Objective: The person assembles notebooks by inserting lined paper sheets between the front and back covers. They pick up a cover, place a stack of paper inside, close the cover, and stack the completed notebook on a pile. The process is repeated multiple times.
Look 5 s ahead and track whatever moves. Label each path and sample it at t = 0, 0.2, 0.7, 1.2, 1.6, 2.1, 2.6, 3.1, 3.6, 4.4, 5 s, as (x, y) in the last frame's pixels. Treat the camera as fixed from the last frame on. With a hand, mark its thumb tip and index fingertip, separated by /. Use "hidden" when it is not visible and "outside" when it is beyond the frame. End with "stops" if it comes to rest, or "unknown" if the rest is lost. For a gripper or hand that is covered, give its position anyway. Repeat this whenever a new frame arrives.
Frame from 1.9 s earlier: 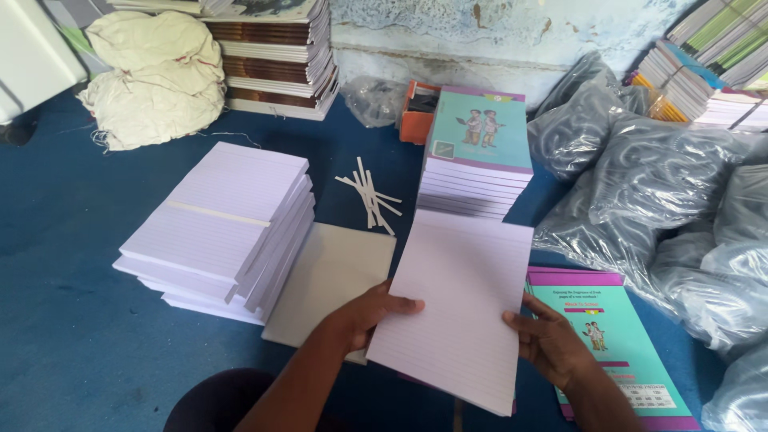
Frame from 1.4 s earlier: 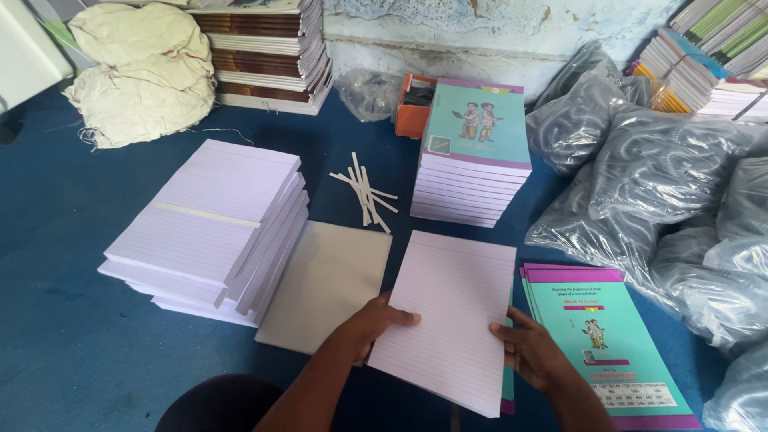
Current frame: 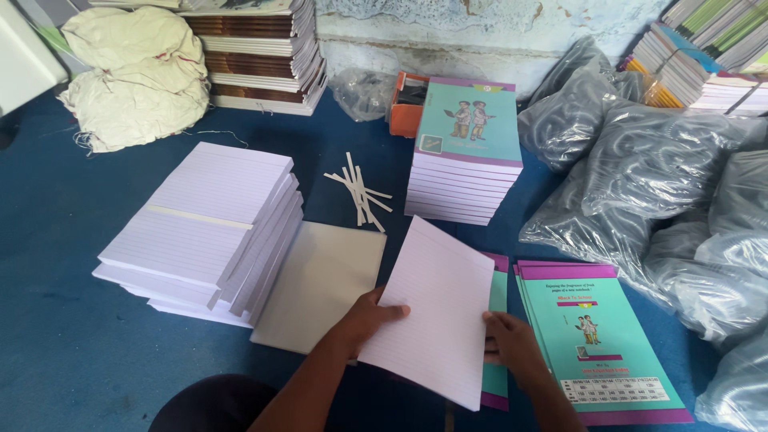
stack of lined paper sheets: (432, 311) (429, 302) (420, 286) (422, 287) (431, 303) (417, 328) (421, 336) (431, 334) stops
teal front cover with cartoon students: (497, 300) (497, 300) (488, 329) (514, 310) (588, 289) (470, 305) (455, 316) (439, 319) stops
left hand: (407, 312)/(397, 294) (399, 304)/(393, 288) (392, 294)/(385, 279) (393, 296)/(383, 282) (403, 306)/(397, 291) (409, 317)/(399, 301) (398, 294)/(404, 308) (384, 291)/(392, 310) (381, 295)/(395, 308) (381, 295)/(388, 311) (409, 312)/(405, 309)
right hand: (485, 314)/(481, 317) (484, 321)/(517, 322) (483, 339)/(514, 333) (555, 305)/(559, 305) (645, 301)/(648, 299) (514, 310)/(513, 313) (495, 322)/(494, 326) (479, 320)/(482, 326) (480, 322)/(483, 325) (474, 325)/(485, 327) (474, 326)/(487, 325)

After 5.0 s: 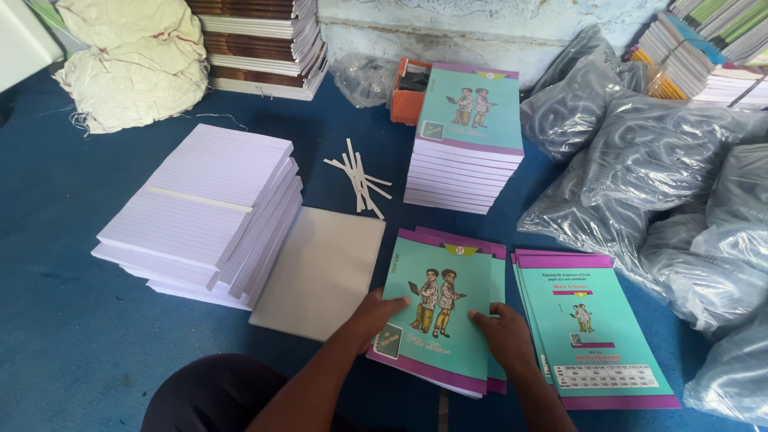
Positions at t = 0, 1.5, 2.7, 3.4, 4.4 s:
stack of lined paper sheets: (432, 322) (433, 299) (423, 304) hidden (446, 305)
teal front cover with cartoon students: (436, 308) (435, 283) (425, 296) (423, 257) (445, 295)
teal back cover with printed table: (588, 326) (566, 298) (557, 290) (491, 307) (505, 289)
left hand: (408, 299)/(404, 296) (404, 287)/(400, 277) (395, 295)/(390, 274) (391, 270)/(389, 258) (418, 296)/(408, 277)
right hand: (472, 314)/(485, 314) (564, 321)/(566, 323) (612, 300)/(619, 279) (529, 312)/(528, 299) (506, 317)/(497, 311)

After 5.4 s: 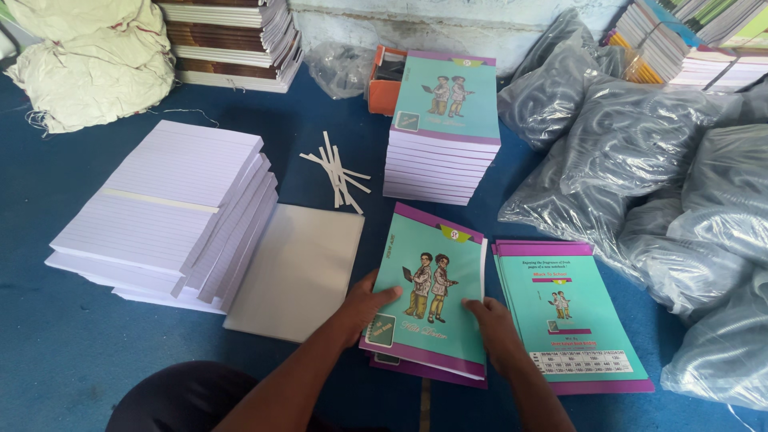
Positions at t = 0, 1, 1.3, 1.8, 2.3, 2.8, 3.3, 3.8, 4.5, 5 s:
clear plastic sheet: (298, 270) (298, 270) (298, 270) (298, 270) (298, 270) (298, 270) (298, 270) (298, 272) (305, 270) (403, 276)
left hand: (400, 291)/(389, 271) (397, 289)/(386, 271) (397, 289)/(386, 270) (400, 291)/(390, 271) (402, 293)/(388, 275) (403, 298)/(387, 284) (394, 284)/(376, 272) (349, 300)/(324, 282) (334, 263)/(334, 271) (422, 287)/(409, 293)
right hand: (466, 300)/(468, 308) (459, 299)/(470, 303) (458, 300)/(469, 303) (457, 303)/(472, 303) (460, 303)/(476, 295) (461, 302)/(478, 295) (460, 303)/(474, 291) (459, 305)/(471, 293) stops

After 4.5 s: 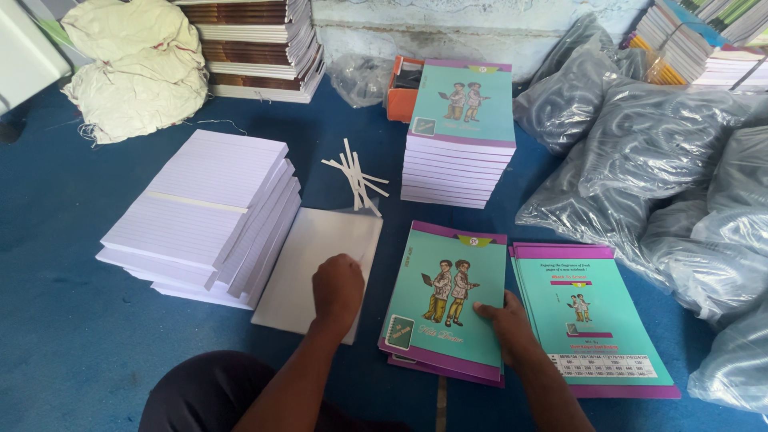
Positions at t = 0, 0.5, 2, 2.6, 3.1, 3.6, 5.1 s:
teal front cover with cartoon students: (448, 296) (452, 296) (448, 296) (448, 296) (447, 296) (447, 295) (458, 282)
clear plastic sheet: (326, 269) (422, 275) (441, 295) (444, 295) (446, 295) (447, 295) (456, 282)
left hand: (354, 261)/(354, 269) (440, 285)/(428, 291) (387, 291)/(381, 273) (397, 289)/(388, 271) (399, 288)/(393, 269) (400, 291)/(393, 270) (400, 260)/(388, 244)
right hand: (476, 305)/(488, 294) (476, 304)/(487, 295) (479, 303)/(488, 294) (480, 298)/(490, 295) (477, 301)/(487, 296) (476, 302)/(487, 296) (473, 272)/(470, 239)

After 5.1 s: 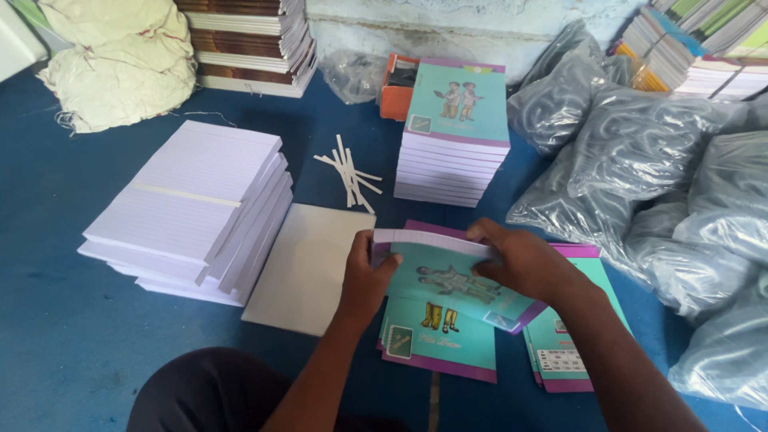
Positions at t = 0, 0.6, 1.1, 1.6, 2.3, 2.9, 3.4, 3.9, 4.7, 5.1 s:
stack of lined paper sheets: (444, 242) (466, 254) (467, 254) (466, 265) (467, 252) (466, 259) (457, 261) (457, 254) (459, 245) (456, 253)
left hand: (399, 258)/(387, 241) (390, 264)/(392, 251) (393, 263)/(393, 253) stops
right hand: (472, 270)/(469, 238) (536, 285)/(553, 247) (536, 283)/(535, 265) (532, 290)/(532, 269) (534, 294)/(532, 276) (541, 275)/(548, 251) (509, 256)/(539, 228) (517, 285)/(529, 240) (523, 257)/(535, 240) (521, 256)/(529, 238)

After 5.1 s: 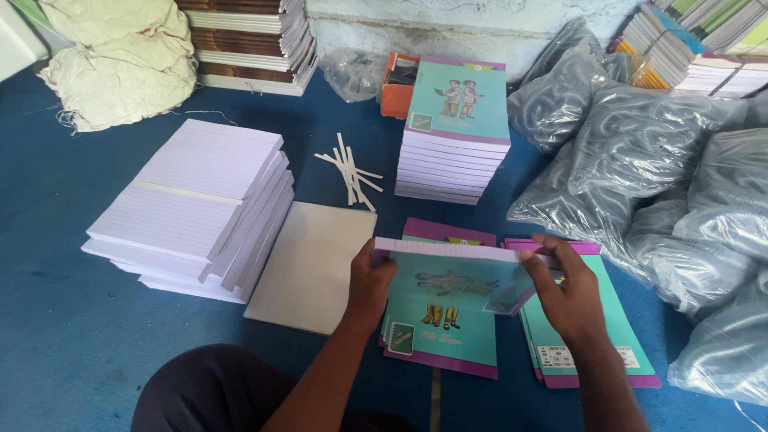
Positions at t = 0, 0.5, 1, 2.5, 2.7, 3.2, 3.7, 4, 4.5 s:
stack of lined paper sheets: (458, 251) (448, 255) (438, 254) (486, 179) (490, 185) (493, 208) (494, 213) (493, 210) (488, 210)
teal front cover with cartoon students: (457, 282) (449, 288) (451, 288) (478, 256) (477, 249) (480, 258) (479, 260) (478, 257) (472, 260)
clear plastic sheet: (457, 282) (449, 288) (451, 288) (478, 256) (477, 249) (480, 258) (479, 260) (478, 257) (472, 260)
left hand: (395, 265)/(400, 253) (391, 270)/(397, 261) (395, 268)/(399, 260) (440, 256)/(429, 238) (437, 248)/(425, 239) (444, 255)/(430, 242) (440, 253)/(426, 243) (437, 252)/(421, 240) (434, 258)/(419, 241)
right hand: (523, 254)/(532, 236) (458, 280)/(465, 242) (442, 283)/(442, 245) (503, 257)/(503, 255) (497, 258)/(498, 257) (498, 264)/(503, 260) (498, 269)/(513, 259) (499, 267)/(512, 257) (490, 275)/(503, 263)

